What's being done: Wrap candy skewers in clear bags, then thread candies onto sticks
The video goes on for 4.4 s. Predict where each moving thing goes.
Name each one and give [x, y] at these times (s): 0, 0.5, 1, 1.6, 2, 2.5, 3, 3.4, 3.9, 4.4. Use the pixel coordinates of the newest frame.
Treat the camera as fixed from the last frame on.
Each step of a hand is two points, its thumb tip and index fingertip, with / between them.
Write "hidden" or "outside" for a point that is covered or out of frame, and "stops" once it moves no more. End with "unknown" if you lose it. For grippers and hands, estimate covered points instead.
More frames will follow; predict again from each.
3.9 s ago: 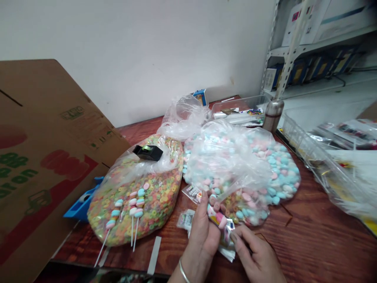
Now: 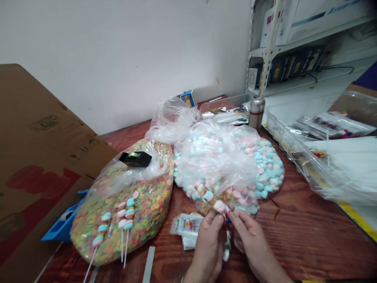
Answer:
pastel marshmallow candy skewer: [212, 200] [217, 200] [213, 216] [178, 223] [191, 216] [196, 211] [239, 214] [249, 215] [244, 203] [244, 203]
clear printed candy bag: [212, 200] [217, 200] [213, 216] [178, 223] [191, 216] [196, 211] [239, 214] [249, 215] [244, 203] [244, 203]
gold twist tie: hidden hidden hidden hidden hidden [267, 247] [248, 229] [239, 227] [237, 222] [241, 221]
right hand: [231, 214]/[232, 226] [228, 218]/[225, 225] [234, 235]/[230, 241] [263, 249]/[263, 257] [269, 244]/[268, 250] [268, 247]/[268, 257] [255, 236]/[249, 234] [242, 236]/[237, 235] [242, 228]/[238, 226] [243, 223]/[243, 230]

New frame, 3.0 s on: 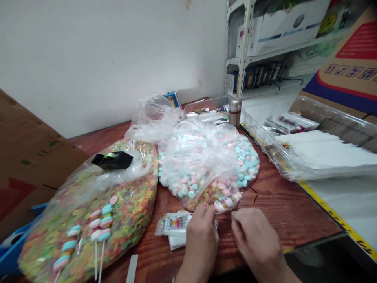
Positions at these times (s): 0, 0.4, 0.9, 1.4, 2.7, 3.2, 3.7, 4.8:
pastel marshmallow candy skewer: [224, 204] [232, 204] [228, 193] [228, 192] hidden outside hidden hidden
clear printed candy bag: [224, 204] [232, 204] [228, 193] [228, 192] hidden outside hidden hidden
gold twist tie: [232, 215] [224, 216] [222, 211] [226, 210] hidden hidden hidden hidden
clear printed candy bag: [174, 224] [174, 224] [174, 224] [174, 224] [174, 224] [174, 224] [184, 235] [177, 224]
left hand: [210, 217]/[218, 214] [218, 219]/[223, 207] [220, 208]/[223, 208] [224, 212]/[227, 206] [228, 260]/[247, 252] outside outside [175, 232]/[168, 212]
right hand: [238, 221]/[233, 219] [227, 224]/[223, 224] [227, 215]/[223, 215] [227, 211]/[228, 218] unknown

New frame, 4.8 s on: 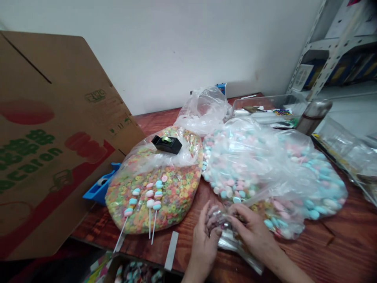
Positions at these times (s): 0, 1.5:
left hand: [220, 228]/[213, 205] [216, 206]/[214, 212]
right hand: [228, 215]/[231, 223] [238, 209]/[240, 229]

